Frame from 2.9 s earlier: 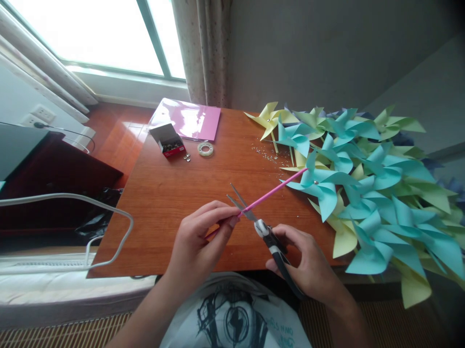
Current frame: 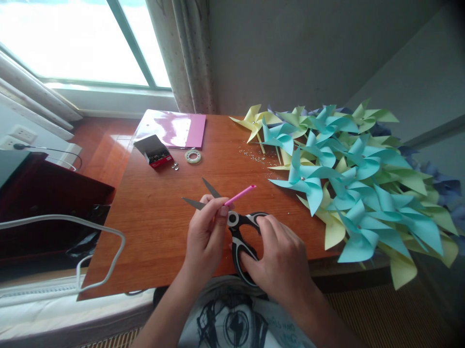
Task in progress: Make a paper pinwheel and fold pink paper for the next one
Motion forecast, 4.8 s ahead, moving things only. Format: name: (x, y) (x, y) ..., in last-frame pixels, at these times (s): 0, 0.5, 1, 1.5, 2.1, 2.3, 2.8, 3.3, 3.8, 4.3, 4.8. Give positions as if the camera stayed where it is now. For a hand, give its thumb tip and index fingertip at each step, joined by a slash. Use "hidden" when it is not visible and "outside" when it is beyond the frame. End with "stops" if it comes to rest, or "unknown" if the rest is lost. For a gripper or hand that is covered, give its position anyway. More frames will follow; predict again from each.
black and white scissors: (234, 220) (229, 227) (255, 205) (258, 196) (262, 190) stops
pink straw: (238, 196) (239, 190) (201, 169) (194, 177) (207, 182) (233, 191) (233, 205) (218, 223) (227, 216) (209, 198) (186, 180)
pink straw: hidden hidden (203, 215) (198, 222) (204, 222) (206, 222) (211, 223) (198, 209) (216, 208) (202, 199) (183, 179)
left hand: (227, 208)/(237, 210) (227, 208)/(235, 211) (204, 193)/(212, 199) (198, 201)/(206, 202) (208, 207)/(215, 208) (226, 215)/(235, 217) (198, 207)/(201, 185) (200, 211)/(200, 187) (225, 215)/(227, 210) (210, 203)/(211, 199) (189, 179)/(187, 180)
right hand: (247, 242)/(251, 229) (247, 239)/(248, 236) (252, 228)/(262, 225) (263, 218)/(271, 205) (270, 208)/(272, 198) (254, 211)/(253, 195) (247, 210)/(249, 211) (224, 227)/(223, 229) (233, 224)/(231, 221) (244, 221)/(236, 220) (261, 218)/(254, 216)

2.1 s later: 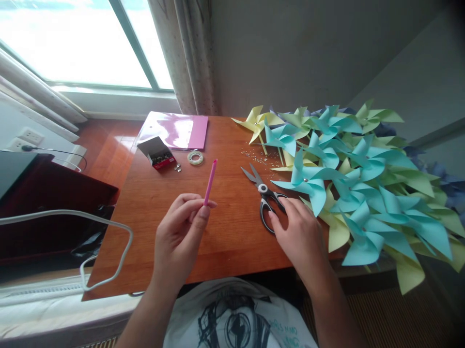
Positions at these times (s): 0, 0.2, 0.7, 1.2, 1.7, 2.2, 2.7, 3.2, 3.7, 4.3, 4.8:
pink straw: (210, 184) (236, 193) (235, 207) (220, 224) (229, 218) (211, 199) (188, 182) (188, 183) (174, 188) stops
pink straw: (208, 225) (210, 225) (216, 226) (207, 212) (223, 211) (209, 202) (186, 181) (185, 181) hidden hidden hidden
left hand: (210, 209)/(218, 210) (229, 217)/(237, 219) (201, 209)/(204, 187) (202, 212)/(202, 189) (228, 217)/(229, 212) (213, 205)/(214, 200) (192, 181)/(189, 181) (191, 182)/(187, 181) (192, 173)/(190, 172) (203, 148)/(199, 147) (205, 146)/(199, 145)
right hand: (273, 210)/(274, 199) (257, 213)/(256, 197) (250, 212)/(252, 213) (226, 229)/(225, 230) (235, 226)/(233, 223) (246, 223)/(238, 222) (263, 220)/(256, 218) (267, 219)/(260, 217) (282, 216)/(275, 212) stops

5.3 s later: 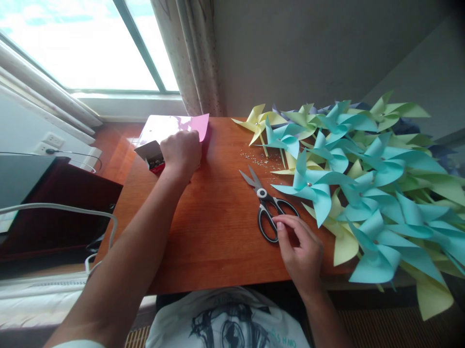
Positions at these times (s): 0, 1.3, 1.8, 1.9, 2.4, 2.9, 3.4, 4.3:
pink square paper sheet: (196, 130) (210, 216) (214, 220) (213, 221) (208, 215) (209, 211) (206, 216) (209, 219)
left hand: (196, 142)/(193, 143) (213, 260)/(220, 256) (221, 262)/(223, 264) (223, 264)/(224, 267) (212, 275)/(226, 254) (225, 269)/(229, 240) (230, 272)/(228, 236) (236, 270)/(229, 233)
right hand: (281, 225)/(274, 222) (280, 225)/(273, 220) (245, 253)/(229, 246) (237, 254)/(224, 252) (229, 227)/(224, 220) (225, 215)/(221, 210) (232, 212)/(217, 194) (223, 206)/(212, 195)

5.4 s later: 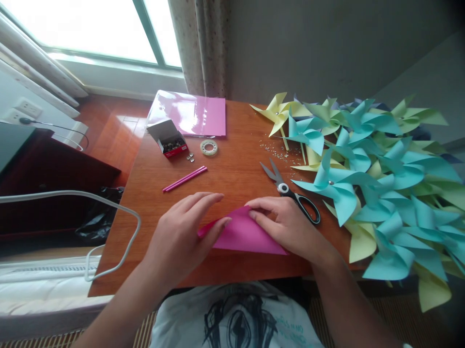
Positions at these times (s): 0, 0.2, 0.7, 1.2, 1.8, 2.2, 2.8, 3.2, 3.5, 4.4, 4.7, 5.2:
pink square paper sheet: (241, 234) (244, 239) (247, 239) (246, 239) (246, 240) (246, 239) (245, 240) (246, 239) (244, 237) (233, 206) stops
left hand: (227, 218)/(224, 199) (238, 221)/(238, 226) (243, 220)/(242, 223) (243, 220)/(241, 223) (243, 219)/(241, 223) (242, 218)/(241, 222) (240, 218)/(242, 221) (241, 219)/(241, 220) (237, 217)/(238, 220) (242, 240)/(241, 217) stops
right hand: (251, 213)/(241, 213) (251, 217)/(240, 219) (253, 214)/(249, 217) (252, 216)/(248, 221) (252, 216)/(248, 219) (251, 216)/(248, 218) (251, 216)/(247, 219) (251, 216)/(248, 219) (249, 215)/(245, 217) (240, 188)/(237, 192) stops

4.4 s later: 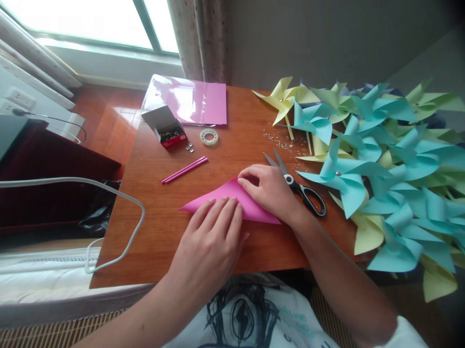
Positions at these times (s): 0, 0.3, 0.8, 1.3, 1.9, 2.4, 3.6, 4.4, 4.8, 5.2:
pink square paper sheet: (234, 197) (233, 198) (232, 198) (231, 199) (234, 205) (235, 202) (233, 207) (237, 208) (250, 210) (234, 227)
left hand: (244, 232)/(243, 209) (244, 231)/(242, 208) (240, 231)/(241, 209) (252, 249)/(240, 210) (260, 286)/(259, 223) (259, 281)/(247, 216) (203, 273)/(184, 219) (233, 275)/(228, 230) (226, 264)/(225, 215) (229, 239)/(232, 208)
right hand: (241, 179)/(238, 183) (241, 179)/(238, 184) (243, 180)/(240, 182) (235, 183)/(233, 187) (236, 182)/(234, 185) (258, 218)/(251, 198) (270, 249)/(258, 224) (265, 223)/(262, 205) (280, 255)/(270, 254) (258, 263)/(245, 253)

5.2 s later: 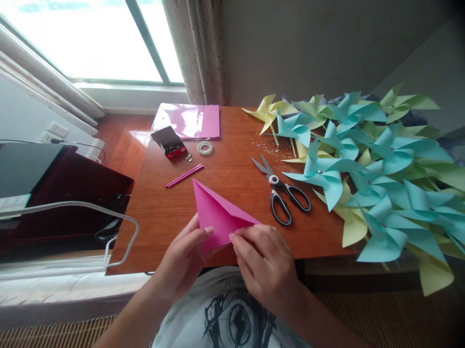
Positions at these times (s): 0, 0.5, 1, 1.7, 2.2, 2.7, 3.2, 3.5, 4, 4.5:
pink square paper sheet: (222, 217) (235, 210) (230, 219) (229, 221) (229, 222) (228, 222) (228, 223) (228, 222) (227, 218) (226, 209)
left hand: (216, 227)/(222, 204) (217, 220)/(216, 200) (214, 213)/(214, 189) (210, 233)/(227, 222) (217, 250)/(227, 225) (218, 252)/(228, 223) (222, 264)/(229, 223) (221, 277)/(229, 224) (209, 237)/(224, 222) (212, 226)/(223, 220)
right hand: (241, 248)/(229, 237) (258, 221)/(248, 209) (256, 215)/(247, 211) (245, 229)/(234, 222) (239, 252)/(231, 225) (240, 263)/(230, 225) (240, 261)/(231, 226) (239, 255)/(231, 226) (243, 230)/(233, 222) (239, 229)/(230, 213)

